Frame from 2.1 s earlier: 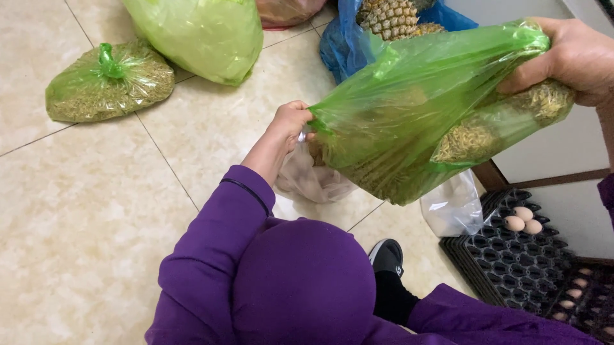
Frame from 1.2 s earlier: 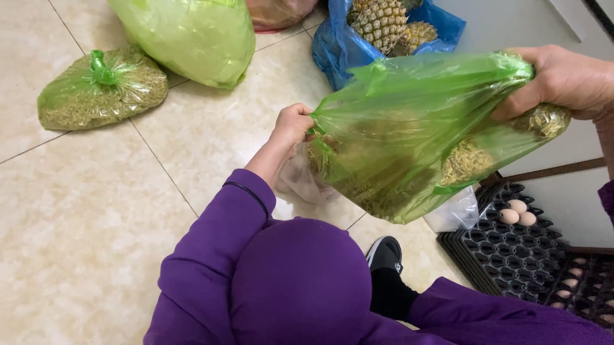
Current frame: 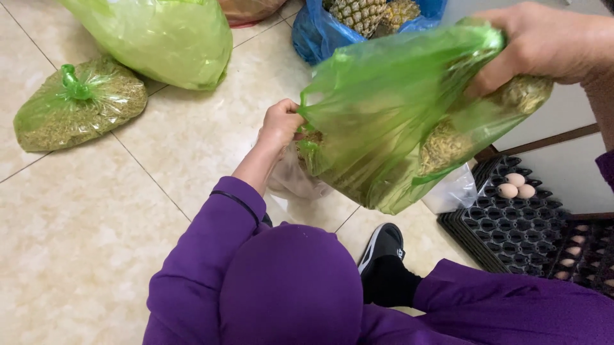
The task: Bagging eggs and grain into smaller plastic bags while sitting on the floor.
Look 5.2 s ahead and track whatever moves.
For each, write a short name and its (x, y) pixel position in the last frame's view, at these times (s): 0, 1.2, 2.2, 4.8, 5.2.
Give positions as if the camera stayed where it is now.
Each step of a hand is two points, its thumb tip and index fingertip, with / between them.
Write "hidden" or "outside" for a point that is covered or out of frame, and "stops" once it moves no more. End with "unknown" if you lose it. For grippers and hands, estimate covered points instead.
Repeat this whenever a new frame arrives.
open green plastic bag of grain husks: (403, 117) (397, 119) (403, 116) (428, 149) (408, 168)
left hand: (304, 120)/(304, 117) (298, 120)/(297, 117) (301, 120)/(294, 125) (325, 124)/(320, 127) (331, 123)/(327, 124)
right hand: (479, 99)/(460, 66) (467, 98)/(444, 61) (481, 94)/(462, 63) (524, 157)/(524, 116) (487, 185)/(488, 153)

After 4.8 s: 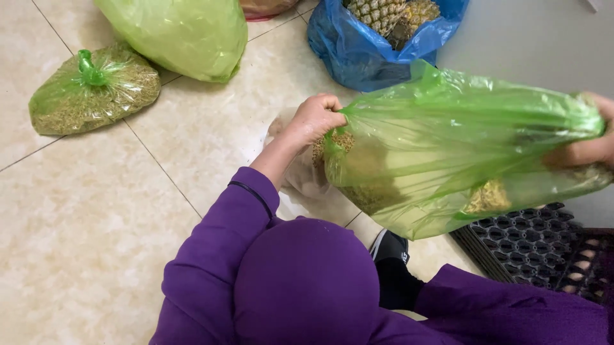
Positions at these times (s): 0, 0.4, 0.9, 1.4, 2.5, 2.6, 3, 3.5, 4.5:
open green plastic bag of grain husks: (446, 151) (424, 170) (400, 182) (371, 184) (362, 184) (367, 186) (372, 192) (401, 204) (452, 196)
clear plastic bag of eggs and husks: (303, 172) (307, 170) (307, 167) (309, 166) (297, 168) (298, 163) (307, 157) (320, 153) (348, 145)
left hand: (342, 122)/(337, 124) (348, 120)/(344, 122) (358, 123)/(356, 122) (367, 134)/(363, 132) (344, 104)/(342, 117) (342, 103)/(340, 116) (338, 102)/(336, 114) (340, 103)/(338, 110) (339, 101)/(339, 106)
right hand: (547, 165)/(548, 123) (506, 191)/(508, 159) (453, 211)/(457, 186) (409, 198)/(428, 150) (380, 138)/(380, 136) (387, 138)/(387, 136) (408, 165)/(414, 159) (464, 202)/(472, 198) (525, 197)/(533, 201)

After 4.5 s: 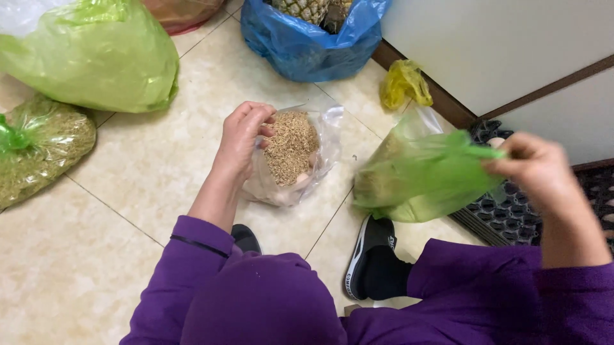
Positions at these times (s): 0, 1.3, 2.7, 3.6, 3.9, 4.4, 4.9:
open green plastic bag of grain husks: (420, 174) (388, 139) stops
clear plastic bag of eggs and husks: (291, 153) (287, 136) (289, 148) (294, 126) (285, 130) (286, 129) (292, 126)
left hand: (268, 110)/(272, 114) (264, 109)/(266, 104) (236, 103)/(224, 87) (247, 114)/(233, 97) (246, 112)/(233, 95) (246, 114)/(233, 99) (243, 120)/(232, 104)
right hand: (491, 162)/(499, 165) (280, 166)/(272, 148) (340, 142)/(346, 114) (262, 170)/(261, 157) (293, 178)/(281, 160) (300, 163)/(299, 142) (274, 174)/(266, 161)

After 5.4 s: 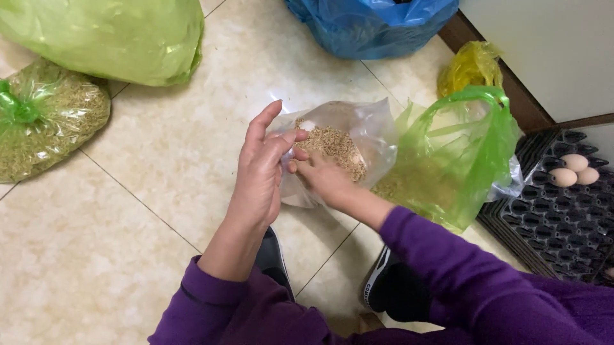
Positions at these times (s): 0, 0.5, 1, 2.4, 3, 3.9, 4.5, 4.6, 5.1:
clear plastic bag of eggs and husks: (336, 151) (336, 150) (332, 155) (311, 160) (328, 157) (321, 156) (328, 157) (331, 152) (329, 172)
empty clear plastic bag: (508, 182) (508, 182) (508, 182) (508, 182) (508, 182) (508, 182) (508, 182) (508, 182) outside
left hand: (290, 136)/(276, 104) (287, 138)/(274, 106) (281, 139)/(271, 107) (273, 137)/(273, 113) (282, 134)/(282, 110) (305, 139)/(296, 105) (312, 156)/(296, 121) (318, 154)/(290, 112) (513, 138)/(486, 134)
right hand: (303, 179)/(300, 170) (289, 189)/(281, 173) (337, 153)/(341, 129) (341, 178)/(325, 163) (316, 159)/(320, 154) (385, 135)/(405, 82) (526, 163)/(539, 143) (505, 177)/(514, 164) outside

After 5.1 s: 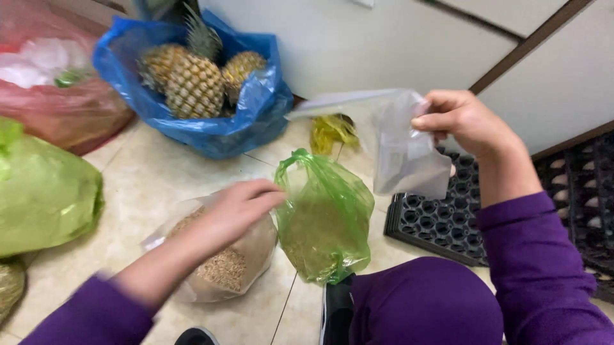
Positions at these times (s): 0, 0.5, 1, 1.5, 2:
empty clear plastic bag: (398, 139) (382, 127) (196, 214) (67, 342) outside
left hand: (279, 200)/(282, 196) (320, 172)/(331, 165) (110, 246)/(128, 239) outside outside/(139, 344)
right hand: (417, 123)/(418, 123) (468, 145)/(470, 138) (241, 273)/(246, 270) (206, 277)/(179, 268) outside

